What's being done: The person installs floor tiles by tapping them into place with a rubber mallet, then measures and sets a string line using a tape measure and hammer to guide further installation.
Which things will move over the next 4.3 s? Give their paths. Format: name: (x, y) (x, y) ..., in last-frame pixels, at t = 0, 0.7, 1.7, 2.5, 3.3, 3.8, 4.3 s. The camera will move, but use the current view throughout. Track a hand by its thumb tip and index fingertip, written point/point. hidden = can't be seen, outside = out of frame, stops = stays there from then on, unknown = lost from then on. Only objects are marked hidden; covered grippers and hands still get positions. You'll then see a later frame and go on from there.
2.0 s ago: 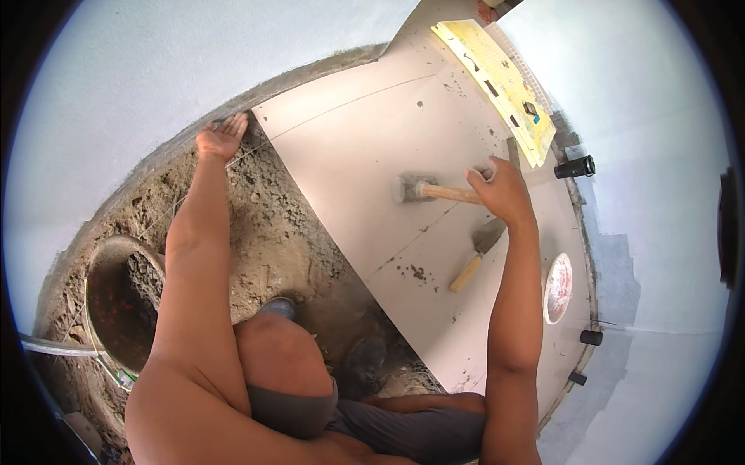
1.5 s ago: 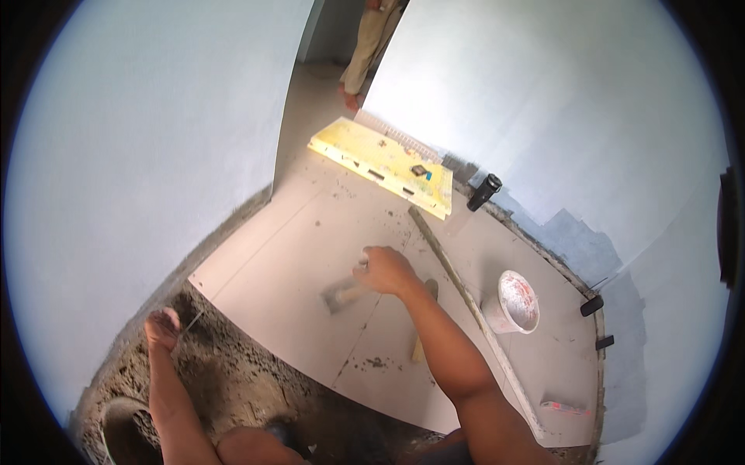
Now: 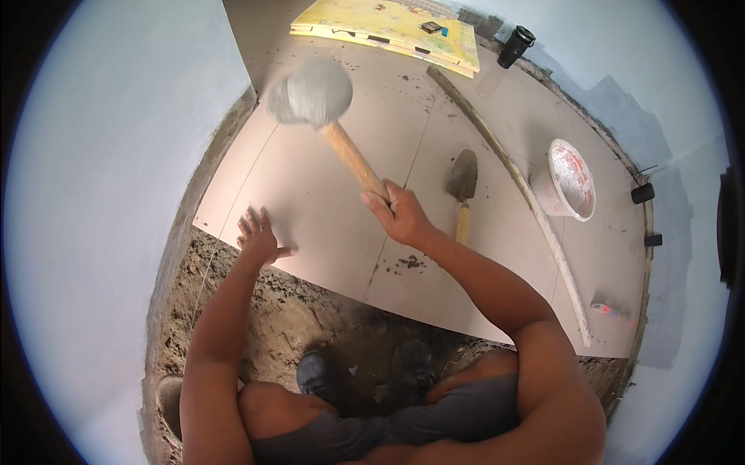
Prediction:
rubber mallet with wooden handle: (338, 137) (356, 119) (321, 113) (258, 154) (269, 143) (320, 136) (352, 163)
left hand: (297, 254)/(262, 208) (307, 247)/(268, 200) (311, 262)/(253, 227) (311, 259)/(256, 226) unknown
right hand: (366, 201)/(384, 208) (383, 167)/(396, 185) (355, 172)/(369, 190) (300, 184)/(321, 193) (303, 171)/(323, 188) (343, 165)/(367, 184) (389, 209)/(407, 223)

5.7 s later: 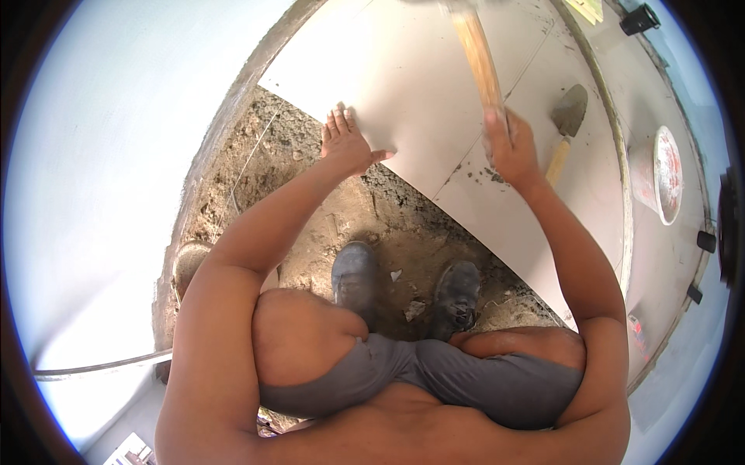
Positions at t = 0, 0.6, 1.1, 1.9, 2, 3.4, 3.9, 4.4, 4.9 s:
rubber mallet with wooden handle: (475, 46) (425, 92) (443, 55) (463, 57) (486, 60) outside outside (497, 25) (462, 32)
left hand: (392, 153)/(348, 109) (391, 154)/(350, 109) (397, 162)/(379, 119) (423, 229)/(430, 189) (426, 229)/(434, 188) (397, 124)/(367, 65) (397, 127)/(370, 65) stops
right hand: (487, 111)/(491, 139) (462, 137)/(482, 153) (484, 114)/(505, 146) (503, 121)/(510, 148) (510, 122)/(510, 148) (512, 24)/(507, 43) (513, 47)/(515, 71) (515, 65)/(521, 89) (491, 54)/(503, 80)

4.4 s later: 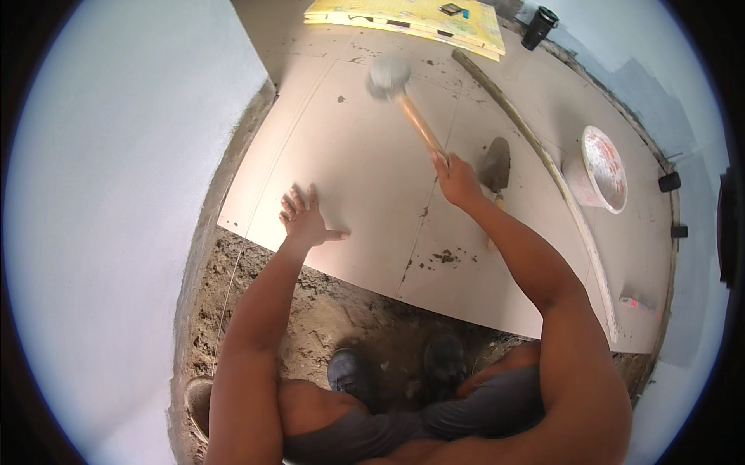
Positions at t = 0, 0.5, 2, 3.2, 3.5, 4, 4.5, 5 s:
rubber mallet with wooden handle: (410, 110) (379, 129) (317, 121) (389, 121) stops
left hand: (347, 240)/(311, 185) (349, 240)/(312, 185) (339, 235)/(297, 214) (331, 142)/(290, 145) (331, 154)/(292, 151) unknown
right hand: (433, 152)/(445, 169) (409, 149)/(426, 167) (362, 162)/(383, 186) (335, 107)/(335, 101) (277, 88)/(274, 89) (268, 95)/(266, 95) (265, 96)/(261, 97) (287, 72)/(286, 63)

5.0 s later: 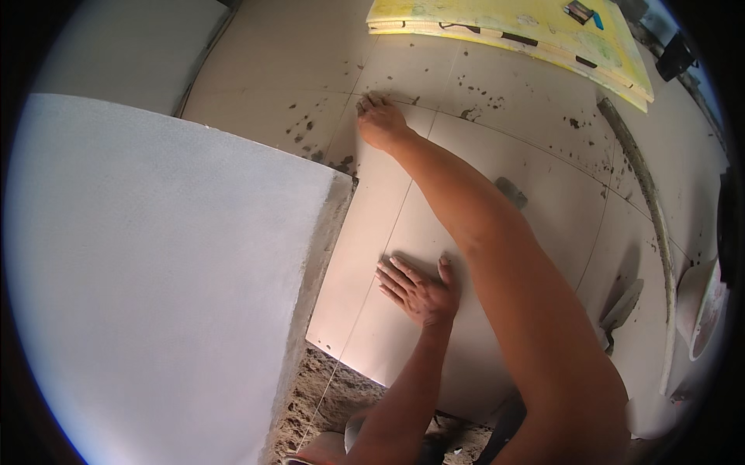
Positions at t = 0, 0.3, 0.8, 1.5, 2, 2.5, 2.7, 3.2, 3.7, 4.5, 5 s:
white plastic bucket with red markings: (700, 309) (700, 309) (700, 309) (700, 309) (700, 309) (704, 305) (718, 262) (653, 76) outside (565, 4) (565, 4)
right hand: (363, 119)/(360, 102) (371, 125)/(374, 112) (574, 200)/(584, 182) (576, 197)/(599, 183) (573, 226)/(584, 214) (694, 297)/(701, 301) (699, 263)/(706, 261) (637, 112)/(641, 103) (567, 26)/(569, 24) (582, 41)/(594, 48) (606, 17)/(603, 10)

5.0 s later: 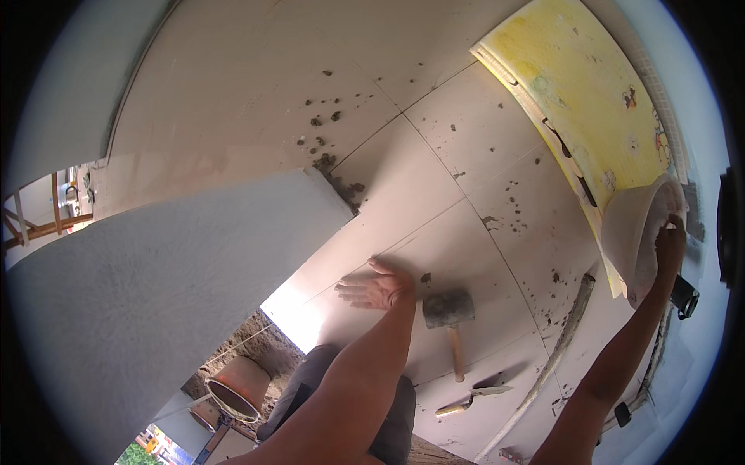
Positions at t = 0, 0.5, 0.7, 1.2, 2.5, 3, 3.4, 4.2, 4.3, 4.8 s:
rubber mallet with wooden handle: (453, 330) (453, 330) (453, 330) (453, 330) (453, 330) (453, 330) (453, 330) (453, 330) (453, 330) (438, 321)
small thin tile spacer: hidden hidden hidden hidden hidden (622, 308) (536, 320) stops
right hand: (666, 227)/(670, 219) (416, 122)/(415, 121) (396, 119)/(396, 118) (398, 130)/(390, 118) (648, 228)/(648, 224) (617, 324)/(619, 319) (530, 326)/(533, 329) (524, 330)/(534, 329) (505, 349)/(518, 348) (437, 346)/(460, 337)

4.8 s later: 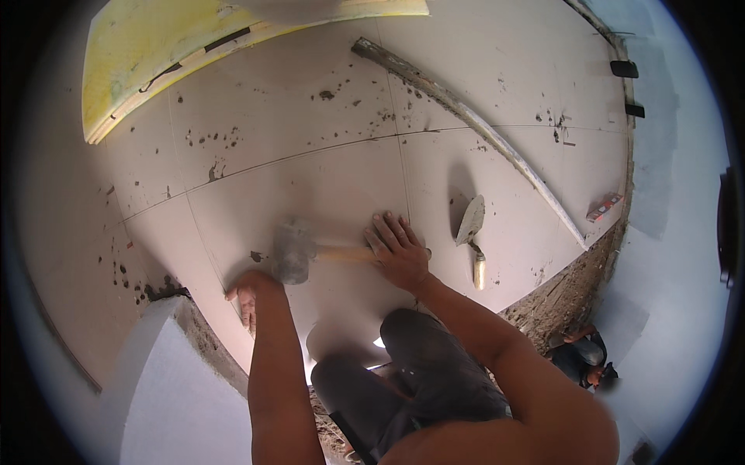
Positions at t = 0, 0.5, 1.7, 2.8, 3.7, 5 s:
rubber mallet with wooden handle: (332, 253) (302, 224) (270, 176) (248, 162) (273, 206) (273, 206)
right hand: (373, 260)/(369, 232) (353, 240)/(358, 214) (374, 271)/(377, 249) (358, 259)/(371, 244) (311, 158)/(321, 121) (161, 221)/(150, 198)

